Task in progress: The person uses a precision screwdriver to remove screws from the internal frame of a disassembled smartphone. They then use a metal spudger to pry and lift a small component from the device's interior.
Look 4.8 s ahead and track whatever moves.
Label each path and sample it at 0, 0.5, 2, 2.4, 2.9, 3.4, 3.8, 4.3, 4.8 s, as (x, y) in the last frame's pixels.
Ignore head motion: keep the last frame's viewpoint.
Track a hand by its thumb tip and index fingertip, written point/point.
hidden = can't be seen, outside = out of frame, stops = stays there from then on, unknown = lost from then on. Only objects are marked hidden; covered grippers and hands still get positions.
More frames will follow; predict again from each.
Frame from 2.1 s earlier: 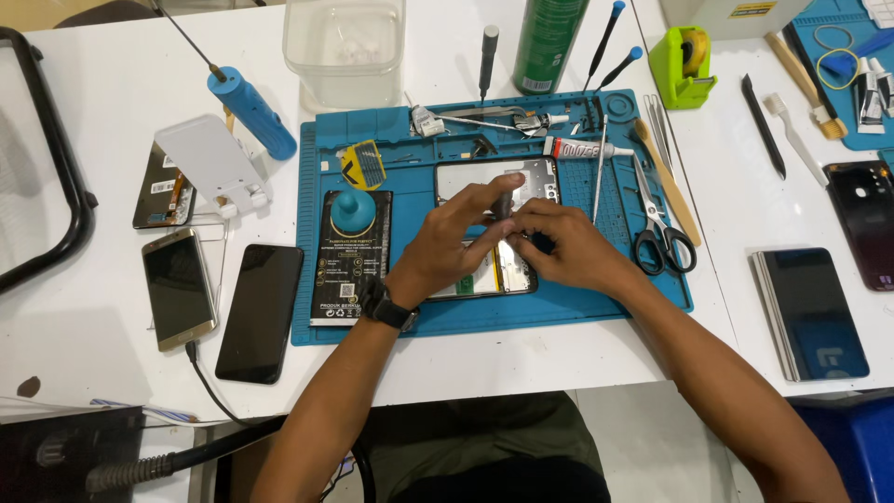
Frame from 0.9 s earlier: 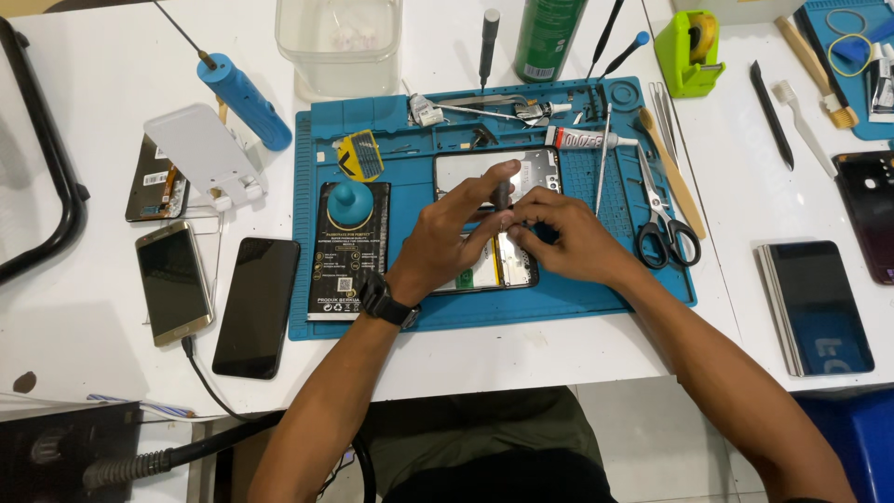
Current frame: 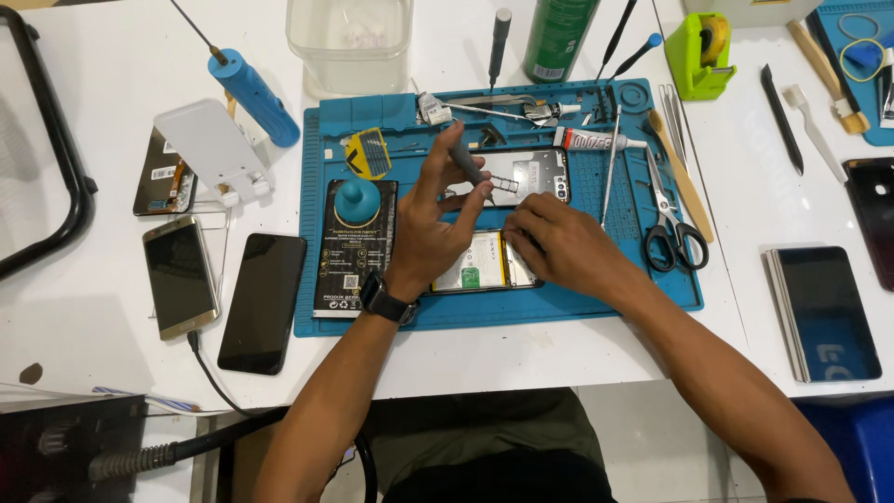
gray precision screwdriver: (469, 168) (474, 167) (469, 170) (477, 164) (479, 176) (476, 183) (469, 190) stops
left hand: (487, 184)/(455, 124) (493, 193)/(453, 127) (472, 186)/(471, 146) (472, 187)/(481, 158) (480, 190)/(485, 166) (490, 194)/(482, 166) (488, 193)/(477, 173) stops
right hand: (509, 234)/(509, 231) (531, 218)/(533, 198) (513, 296)/(512, 230) (513, 301)/(513, 231) (510, 298)/(512, 230) (525, 297)/(521, 227) (525, 299)/(520, 225) (526, 301)/(519, 225) (516, 294)/(506, 228)

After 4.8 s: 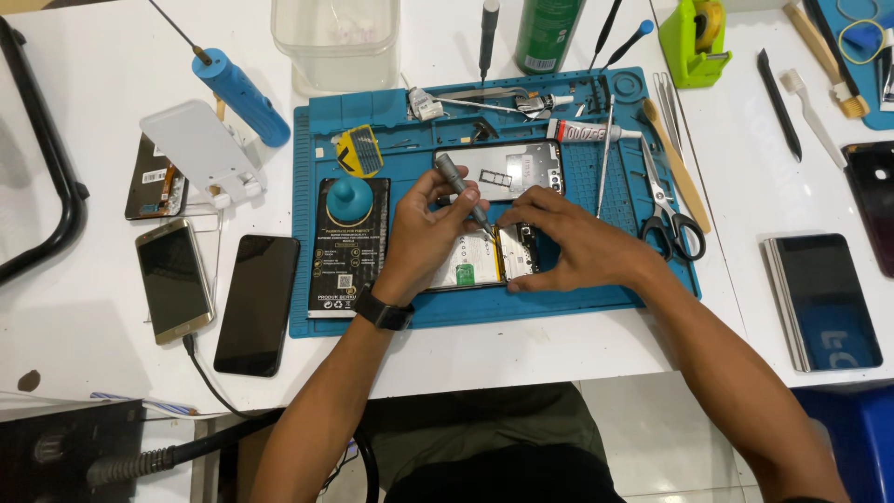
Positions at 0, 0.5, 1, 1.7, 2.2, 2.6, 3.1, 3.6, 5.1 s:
gray precision screwdriver: (460, 187) (457, 194) (452, 191) (450, 174) (468, 180) (477, 181) (483, 182) (520, 203) (501, 181)
small silver motherboard cover plate: (517, 253) (515, 252) (530, 230) (585, 192) (547, 225) (546, 230) (544, 239) (564, 216) (573, 241)
left hand: (475, 190)/(467, 171) (467, 200)/(441, 152) (457, 189)/(428, 151) (459, 177)/(419, 134) (478, 188)/(446, 136) (489, 191)/(466, 137) (495, 199)/(483, 145) (518, 217)/(542, 174) (506, 196)/(507, 151)
right hand: (511, 291)/(499, 225) (506, 286)/(497, 225) (520, 260)/(515, 195) (573, 217)/(582, 163) (543, 261)/(540, 195) (543, 267)/(537, 201) (540, 276)/(536, 212) (562, 250)/(560, 187) (558, 231)/(559, 200)

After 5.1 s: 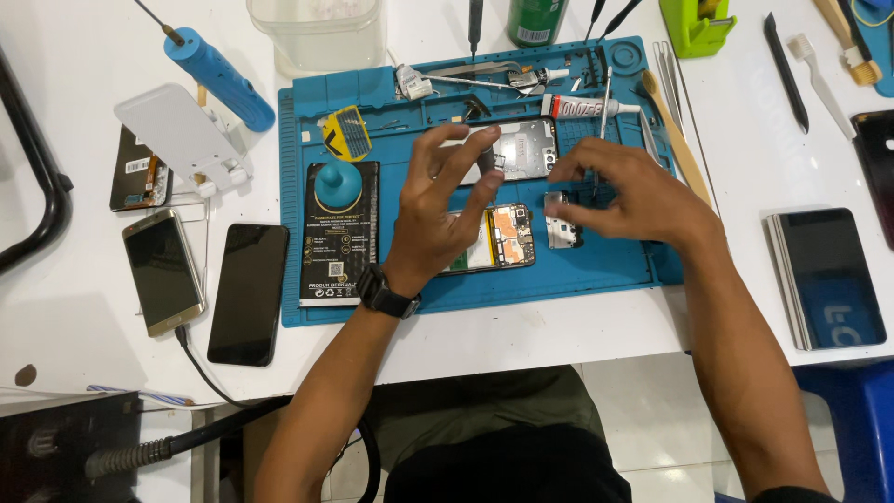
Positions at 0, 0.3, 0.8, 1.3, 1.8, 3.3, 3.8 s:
gray precision screwdriver: (487, 161) (455, 148) (456, 152) (428, 143) (423, 141) (417, 138) (447, 152)
left hand: (494, 176)/(493, 128) (472, 160)/(427, 101) (477, 167)/(435, 107) (449, 155)/(398, 100) (441, 150)/(383, 99) (433, 147)/(374, 96) (469, 163)/(417, 103)
right hand: (550, 212)/(551, 180) (558, 167)/(557, 159) (514, 207)/(512, 197) (494, 223)/(500, 214) (494, 212)/(498, 209) (503, 212)/(501, 199) (527, 165)/(525, 154)

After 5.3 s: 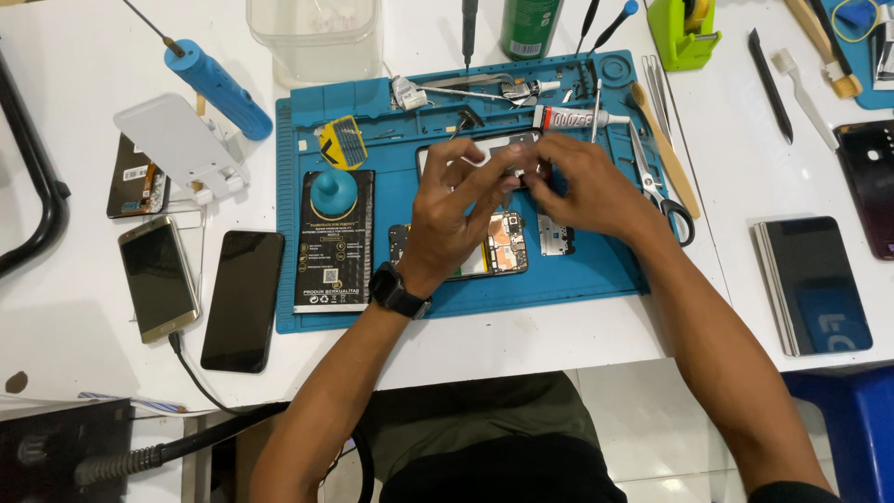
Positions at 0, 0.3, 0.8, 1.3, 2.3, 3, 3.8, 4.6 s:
gray precision screwdriver: (506, 170) (495, 171) (452, 155) (439, 154) (468, 168) (438, 157) (450, 164) (453, 164)
left hand: (507, 183)/(514, 147) (505, 188)/(496, 134) (463, 165)/(426, 113) (453, 165)/(409, 110) (483, 180)/(453, 126) (451, 165)/(406, 115) (462, 171)/(421, 119) (467, 172)/(428, 124)
right hand: (529, 179)/(524, 171) (519, 221)/(521, 214) (507, 223)/(512, 219) (508, 225)/(516, 218) (529, 212)/(521, 206) (512, 223)/(516, 223) (511, 228)/(512, 208) (510, 216)/(515, 216)

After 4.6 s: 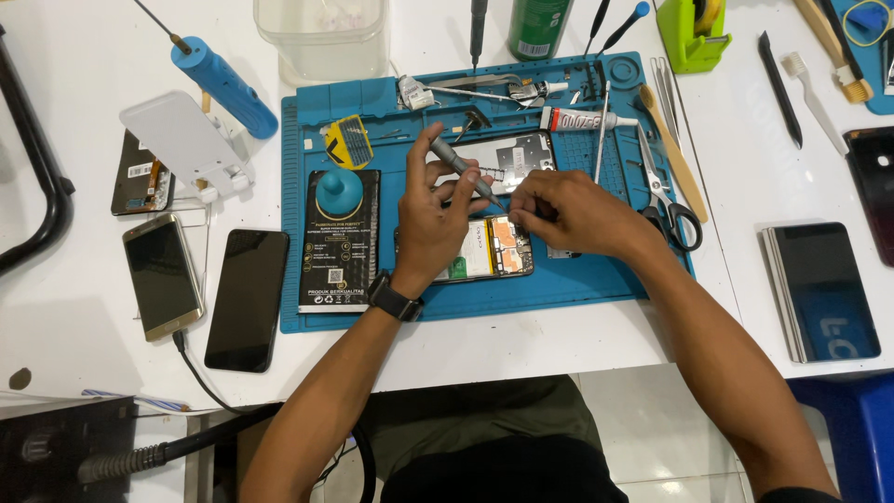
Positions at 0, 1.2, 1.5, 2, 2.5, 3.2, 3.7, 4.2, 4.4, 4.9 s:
gray precision screwdriver: (460, 166) (460, 169) (459, 167) (454, 164) (461, 169) (460, 169) (457, 168) (456, 168) (452, 166) (441, 162)
left hand: (473, 174)/(435, 126) (469, 174)/(433, 126) (469, 172)/(431, 125) (463, 171)/(426, 126) (470, 172)/(434, 126) (470, 174)/(434, 126) (465, 172)/(428, 125) (463, 171)/(425, 126) (461, 171)/(419, 126) (452, 166)/(406, 125)

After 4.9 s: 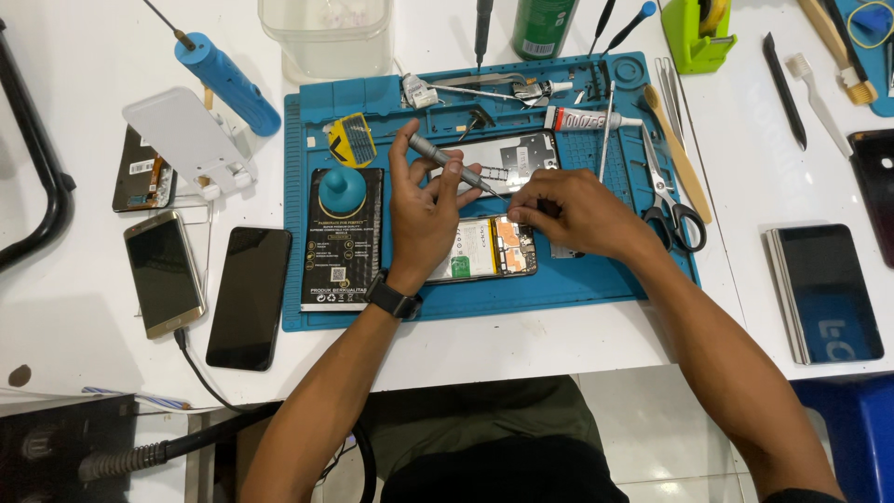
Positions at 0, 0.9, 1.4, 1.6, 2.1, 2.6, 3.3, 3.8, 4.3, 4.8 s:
gray precision screwdriver: (446, 161) (475, 174) (481, 180) (499, 200) (506, 217) (503, 223) (480, 211) (453, 194) (450, 202) (427, 190)
left hand: (457, 165)/(411, 123) (487, 189)/(470, 125) (492, 204)/(482, 139) (505, 227)/(516, 164) (506, 227)/(520, 197) (503, 219)/(516, 191) (492, 228)/(480, 171) (467, 208)/(434, 148) (468, 222)/(433, 151) (448, 203)/(400, 142)
right hand: (512, 215)/(513, 211) (523, 177)/(524, 176) (515, 212)/(516, 212) (512, 213)/(519, 215) (512, 202)/(523, 212) (510, 253)/(512, 243) (502, 250)/(509, 251) (505, 254)/(510, 253) (500, 252)/(503, 244) (508, 256)/(507, 251)

